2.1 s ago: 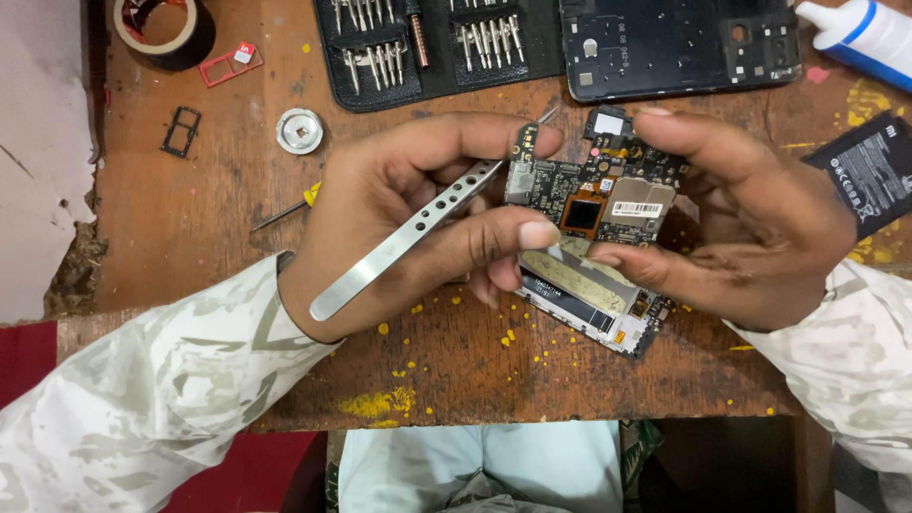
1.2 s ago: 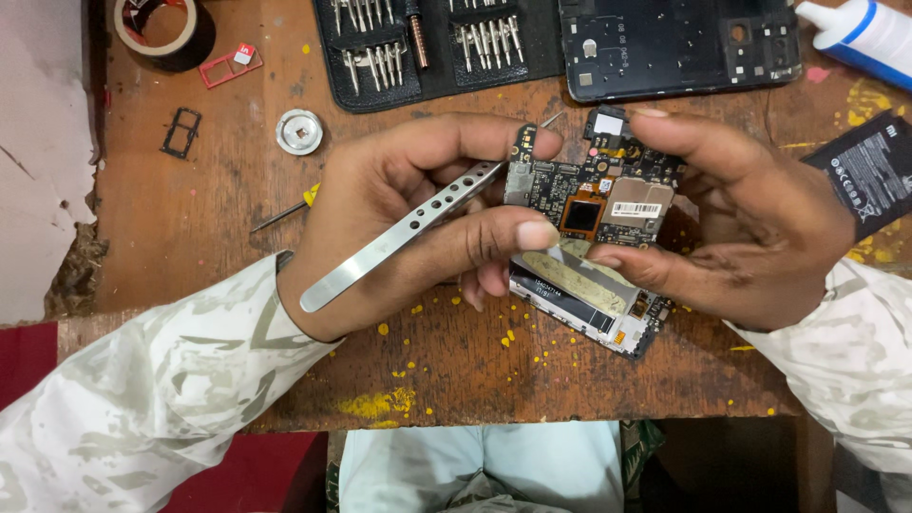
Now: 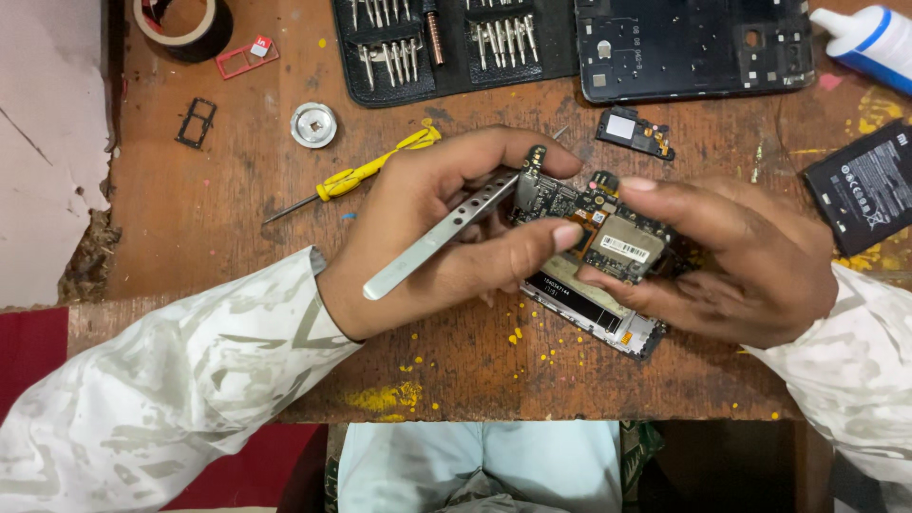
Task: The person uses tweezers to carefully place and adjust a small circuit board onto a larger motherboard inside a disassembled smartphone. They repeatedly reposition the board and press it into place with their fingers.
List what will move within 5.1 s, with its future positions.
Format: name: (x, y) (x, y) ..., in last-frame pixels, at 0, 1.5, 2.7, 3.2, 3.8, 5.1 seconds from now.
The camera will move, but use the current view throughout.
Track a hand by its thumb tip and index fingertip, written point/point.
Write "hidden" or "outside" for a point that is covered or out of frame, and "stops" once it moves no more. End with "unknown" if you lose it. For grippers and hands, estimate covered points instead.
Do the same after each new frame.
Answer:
small circuit board: (594, 219) (629, 199) (620, 208) (587, 213) (429, 132) (372, 315)
metal tweezers: (457, 221) (466, 251) (442, 220) (428, 235) (282, 144) (259, 293)
open smartphone chassis: (584, 289) (584, 289) (584, 289) (584, 289) (584, 289) (569, 250)
left hand: (562, 239)/(571, 167) (559, 246)/(570, 196) (537, 202)/(564, 202) (534, 187)/(545, 176) (394, 60)/(400, 100) (287, 265)/(286, 242)
right hand: (596, 279)/(635, 179) (661, 198)/(658, 186) (627, 229)/(623, 196) (620, 246)/(611, 190) (685, 292)/(739, 151) (631, 319)/(677, 214)

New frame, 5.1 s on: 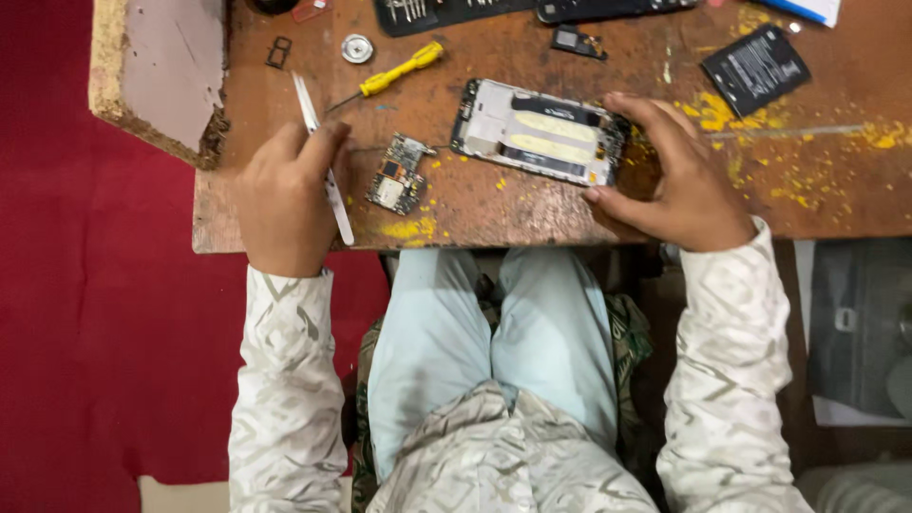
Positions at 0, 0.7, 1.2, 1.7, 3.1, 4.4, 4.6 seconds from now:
small circuit board: (400, 174) (400, 174) (400, 174) (398, 176) (444, 151) (425, 135) (430, 134)
metal tweezers: (323, 160) (292, 150) (323, 126) stops
left hand: (339, 151)/(339, 133) (290, 161)/(290, 105) (345, 185)/(332, 133) (399, 227)/(395, 113) (445, 206)/(441, 159) (386, 187)/(414, 88) (391, 198)/(412, 86)

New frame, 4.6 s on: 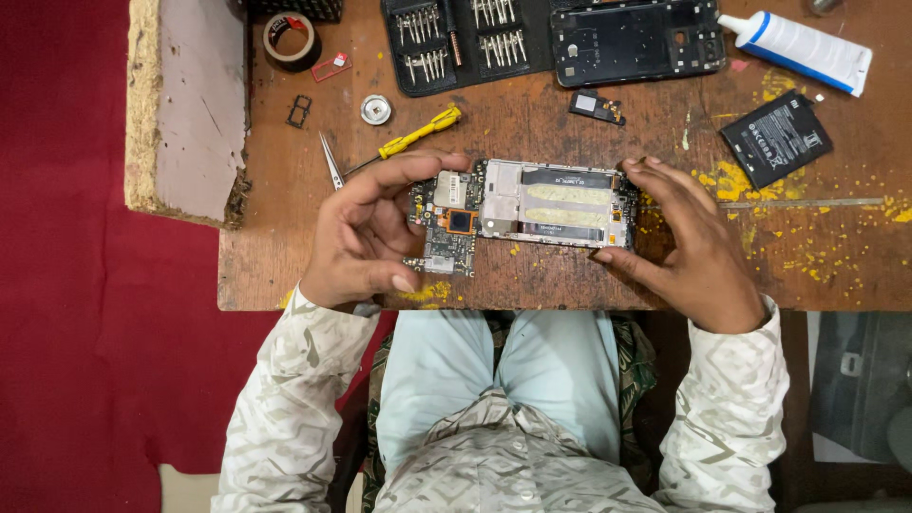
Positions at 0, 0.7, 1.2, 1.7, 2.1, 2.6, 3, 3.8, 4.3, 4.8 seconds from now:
small circuit board: (446, 221) (470, 203) (500, 199) (494, 199) (487, 189) (496, 202) stops
left hand: (408, 284)/(429, 164) (459, 271)/(453, 157) (487, 253)/(501, 151) (477, 248)/(492, 163) (470, 235)/(486, 155) (477, 248)/(495, 166) (475, 246)/(498, 156) (481, 252)/(501, 157) (477, 265)/(500, 155) (477, 253)/(493, 159)

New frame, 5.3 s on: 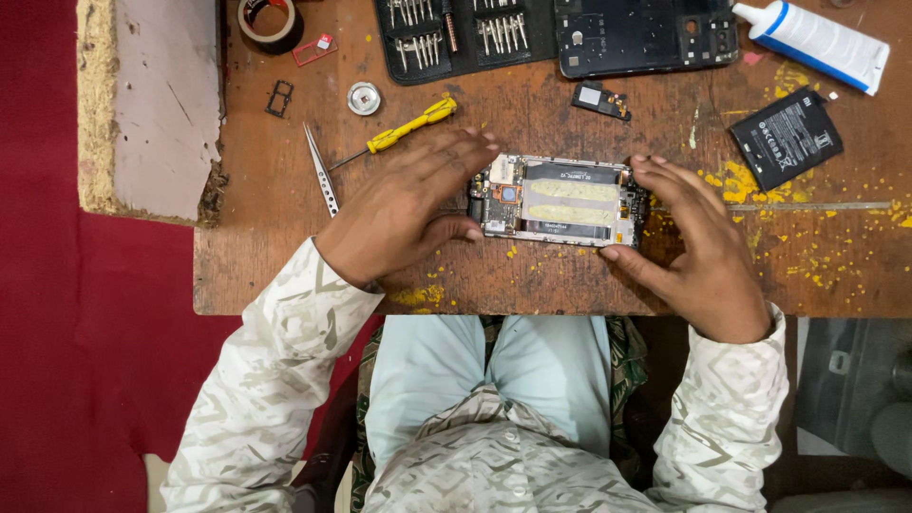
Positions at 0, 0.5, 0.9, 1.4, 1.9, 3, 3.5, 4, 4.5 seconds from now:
small circuit board: (499, 195) (505, 171) (542, 143) (589, 160) (588, 184) (582, 186) (586, 198) (592, 203) (591, 205)
open smartphone chassis: (556, 201) (560, 191) (552, 203) (533, 187) (527, 186) (533, 181) (532, 183) stops
left hand: (477, 239)/(492, 149) (477, 207)/(475, 129) (493, 227)/(488, 156) (506, 270)/(496, 136) (488, 246)/(510, 132) (534, 252)/(568, 209) (526, 255)/(549, 212) (525, 254)/(550, 213) (517, 251)/(551, 212)
right hand: (605, 256)/(636, 171) (600, 259)/(641, 181) (556, 336)/(609, 258) (462, 384)/(466, 311) (608, 250)/(603, 134) (608, 265)/(581, 146) (615, 263)/(600, 158) (624, 268)/(599, 177) (624, 268)/(596, 174)

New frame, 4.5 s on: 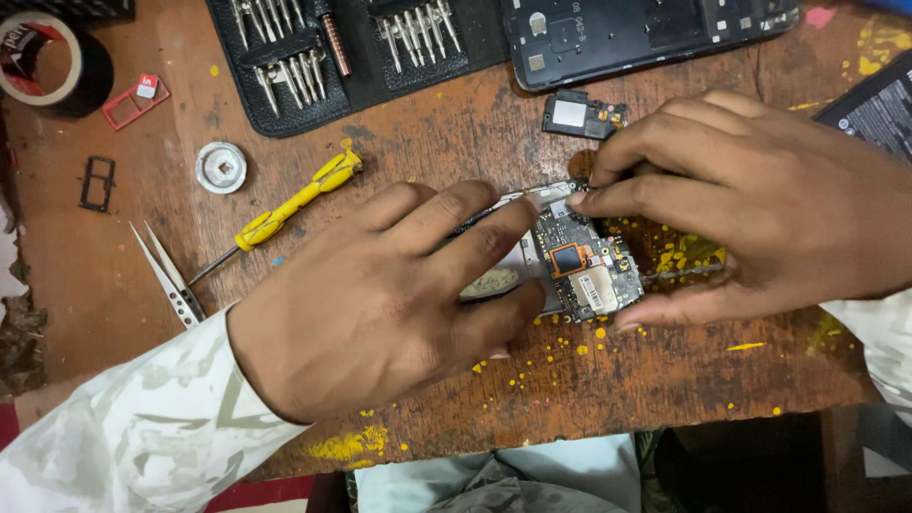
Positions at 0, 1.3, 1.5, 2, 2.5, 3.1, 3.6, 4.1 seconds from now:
small circuit board: (587, 256) (595, 241) (611, 251) (592, 261) (581, 261) (578, 252) stops
left hand: (487, 350)/(528, 287) (477, 354)/(526, 292) (477, 354)/(524, 295) (473, 346)/(528, 289) (469, 347)/(524, 291) stops
right hand: (643, 329)/(590, 202) (652, 316)/(591, 166) (671, 321)/(603, 177) (673, 347)/(607, 210) (642, 344)/(589, 197) (633, 332)/(585, 187) (642, 333)/(576, 184) (642, 336)/(576, 188)

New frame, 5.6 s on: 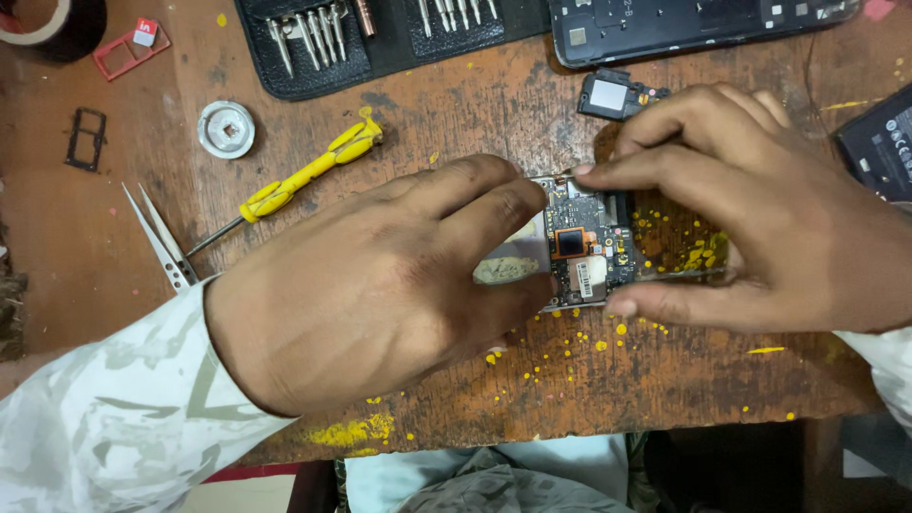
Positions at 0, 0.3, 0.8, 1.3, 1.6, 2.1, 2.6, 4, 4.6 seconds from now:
open smartphone chassis: (502, 252) (502, 252) (503, 250) (504, 251) (504, 250) (500, 250) (489, 246) stops
left hand: (471, 334)/(545, 280) (472, 332)/(542, 278) (501, 377)/(561, 257) (501, 380)/(545, 255) (510, 383)/(554, 259) (511, 388)/(567, 267) (519, 400)/(575, 276) (537, 414)/(589, 289) (544, 413)/(593, 290)
right hand: (624, 314)/(598, 179) (624, 302)/(606, 189) (634, 280)/(601, 176) (651, 280)/(622, 225) (647, 280)/(618, 220) (648, 298)/(609, 171) (638, 295)/(610, 169) (630, 262)/(593, 170) (631, 258)/(594, 176)

